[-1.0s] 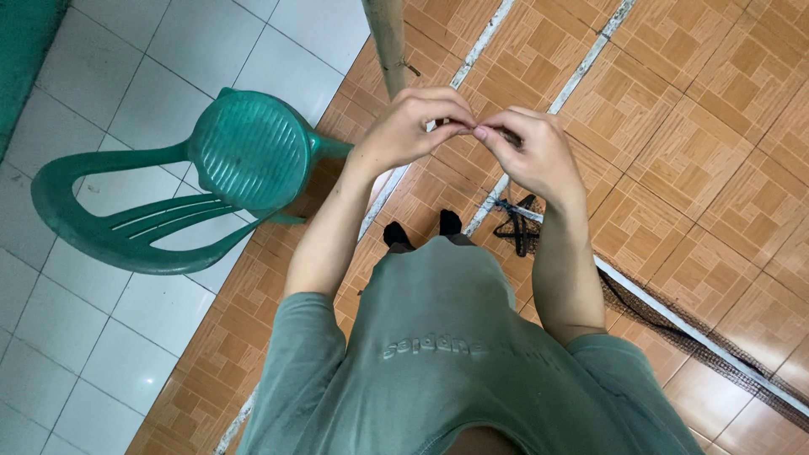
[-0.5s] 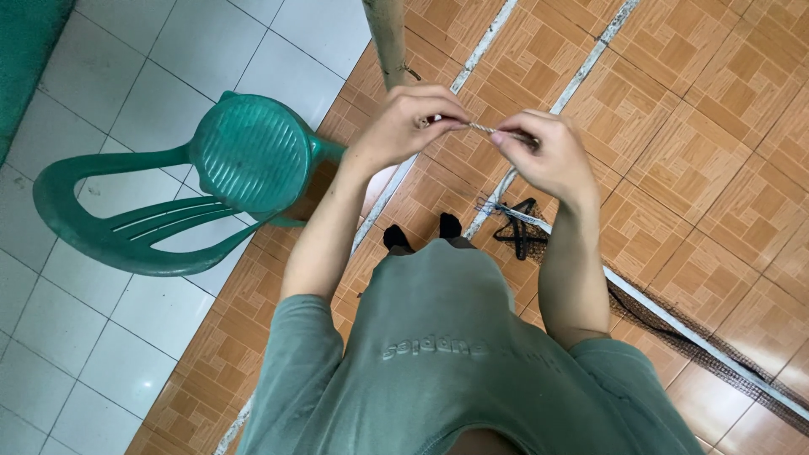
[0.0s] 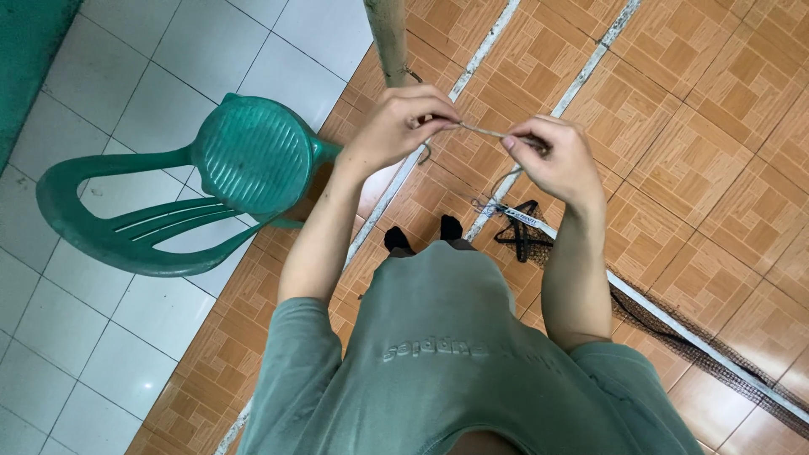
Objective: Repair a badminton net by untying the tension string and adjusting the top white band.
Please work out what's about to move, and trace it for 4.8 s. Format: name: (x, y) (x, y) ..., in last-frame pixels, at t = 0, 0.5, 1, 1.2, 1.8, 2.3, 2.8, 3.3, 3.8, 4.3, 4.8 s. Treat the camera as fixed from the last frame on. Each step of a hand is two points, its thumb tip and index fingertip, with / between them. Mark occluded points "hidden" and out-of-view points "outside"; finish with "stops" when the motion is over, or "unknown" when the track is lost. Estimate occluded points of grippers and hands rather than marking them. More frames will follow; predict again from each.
twisted tan tension string: (482, 130) (480, 133) (478, 129) (478, 135) (479, 130) (470, 129) (456, 129) (431, 125) (396, 130) (386, 95) (425, 39)
left hand: (455, 127)/(462, 123) (458, 133)/(462, 130) (450, 125)/(457, 123) (463, 135)/(469, 128) (458, 130)/(463, 124) (442, 133)/(450, 124) (432, 131)/(438, 127) (408, 126)/(416, 122) (375, 132)/(382, 127) (372, 100)/(377, 96) (415, 44)/(423, 33)
right hand: (504, 140)/(502, 141) (498, 142)/(498, 139) (506, 137)/(504, 139) (485, 145)/(489, 140) (490, 142)/(494, 140) (492, 135)/(491, 138) (477, 134)/(478, 135) (454, 132)/(450, 130) (418, 136)/(417, 135) (400, 99)/(396, 95) (448, 32)/(442, 18)

